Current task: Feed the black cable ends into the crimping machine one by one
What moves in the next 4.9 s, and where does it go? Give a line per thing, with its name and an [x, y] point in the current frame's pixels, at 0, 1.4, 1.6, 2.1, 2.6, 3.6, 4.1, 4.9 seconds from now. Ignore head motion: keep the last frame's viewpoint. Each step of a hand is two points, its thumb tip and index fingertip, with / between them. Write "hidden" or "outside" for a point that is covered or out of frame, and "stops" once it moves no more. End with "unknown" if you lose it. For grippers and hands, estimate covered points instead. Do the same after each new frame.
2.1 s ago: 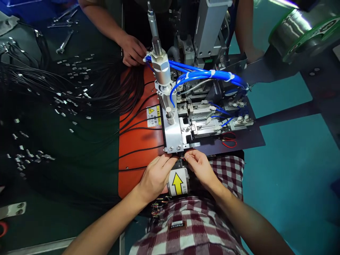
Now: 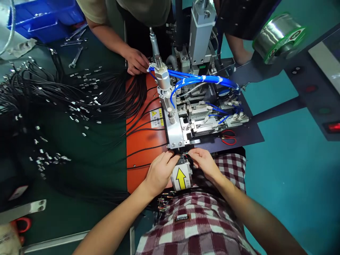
black cable: [131, 167] [131, 168] [132, 168] [132, 168] [131, 164] [130, 151] stops
black cable: hidden hidden hidden hidden hidden [115, 206] [128, 181] [132, 178]
left hand: [174, 161]/[180, 156] [175, 163]/[180, 156] [176, 163]/[180, 155] [176, 162]/[182, 154] [160, 173]/[160, 158] [139, 199]/[145, 197] [152, 178]/[157, 173] [183, 170]/[185, 172]
right hand: [187, 152]/[188, 157] [186, 150]/[187, 155] [185, 149]/[188, 156] [186, 148]/[188, 155] [186, 148]/[187, 154] [203, 159]/[201, 163] [197, 163]/[193, 164] [192, 163]/[193, 168]

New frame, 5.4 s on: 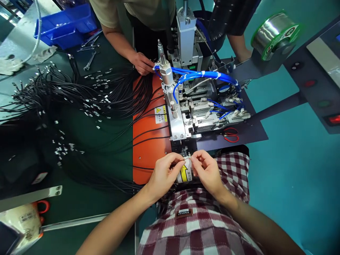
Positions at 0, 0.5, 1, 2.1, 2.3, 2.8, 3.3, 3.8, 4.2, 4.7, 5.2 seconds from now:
left hand: [184, 162]/[184, 164] [183, 160]/[184, 158] [182, 157]/[180, 161] [183, 157]/[181, 161] [183, 156]/[180, 160] [181, 155]/[180, 159] [183, 156]/[181, 160] [183, 157]/[180, 161] [182, 156]/[179, 160] [183, 158]/[182, 162] [185, 161]/[183, 162]
right hand: [191, 157]/[193, 161] [188, 157]/[188, 162] [185, 160]/[185, 165] [183, 157]/[186, 160] [183, 157]/[186, 160] [182, 159]/[183, 162] [184, 157]/[184, 161] [183, 158]/[184, 160] [183, 158]/[184, 161] [185, 158]/[186, 161] [185, 159]/[189, 164]

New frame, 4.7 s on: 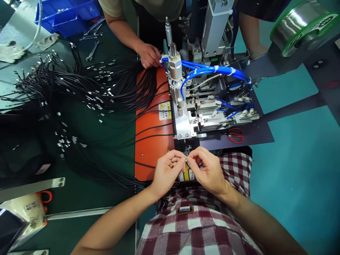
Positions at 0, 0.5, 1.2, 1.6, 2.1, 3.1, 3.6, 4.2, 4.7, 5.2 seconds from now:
black cable: [139, 164] [140, 163] [140, 155] stops
left hand: [187, 159]/[185, 161] [189, 162]/[187, 163] [179, 152]/[187, 148] stops
right hand: [189, 158]/[189, 162] [190, 160]/[193, 165] [192, 145]/[194, 150] [191, 144]/[193, 149] [191, 144]/[193, 148] [193, 145]/[193, 149] stops

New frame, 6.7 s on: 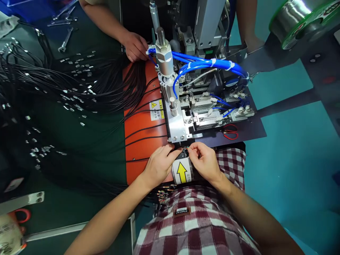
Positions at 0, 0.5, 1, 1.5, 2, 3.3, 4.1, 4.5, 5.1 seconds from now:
black cable: [131, 161] [132, 161] [133, 161] [133, 161] [132, 162] [131, 162] [129, 135] [129, 149] [129, 149]
black cable: hidden hidden hidden hidden hidden hidden hidden [125, 196] [122, 186]
left hand: [176, 156]/[181, 149] [176, 156]/[181, 149] [176, 156]/[181, 149] [175, 157]/[181, 149] [174, 157]/[183, 150] [162, 168]/[163, 152] [159, 147]/[161, 134] [142, 193]/[148, 192] [148, 175]/[154, 172]
right hand: [189, 149]/[189, 152] [188, 145]/[189, 149] [193, 144]/[192, 145] [187, 144]/[188, 150] [187, 144]/[189, 149] [188, 144]/[188, 149] [213, 150]/[210, 151] [211, 152]/[209, 155] [203, 156]/[202, 161]

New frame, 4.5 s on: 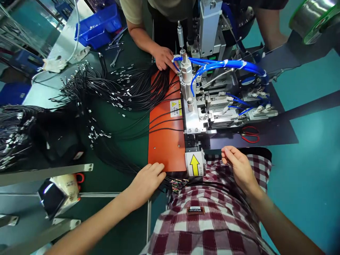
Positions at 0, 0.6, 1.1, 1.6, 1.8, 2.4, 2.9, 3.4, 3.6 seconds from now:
black cable: [146, 177] [147, 162] [155, 173] [153, 156] stops
left hand: [159, 177]/[164, 178] [166, 159]/[171, 157] [189, 170]/[194, 167] [199, 157]/[201, 159] [199, 157]/[200, 160] [198, 156]/[198, 158] [197, 156]/[196, 158] [197, 155]/[196, 157] [199, 156]/[198, 153]
right hand: [225, 149]/[222, 152] [215, 150]/[214, 155] [207, 155]/[202, 158] [210, 148]/[209, 153] [207, 149]/[208, 153] [205, 148]/[206, 152] [204, 149]/[206, 154] [202, 151]/[203, 155] [201, 151]/[203, 157]

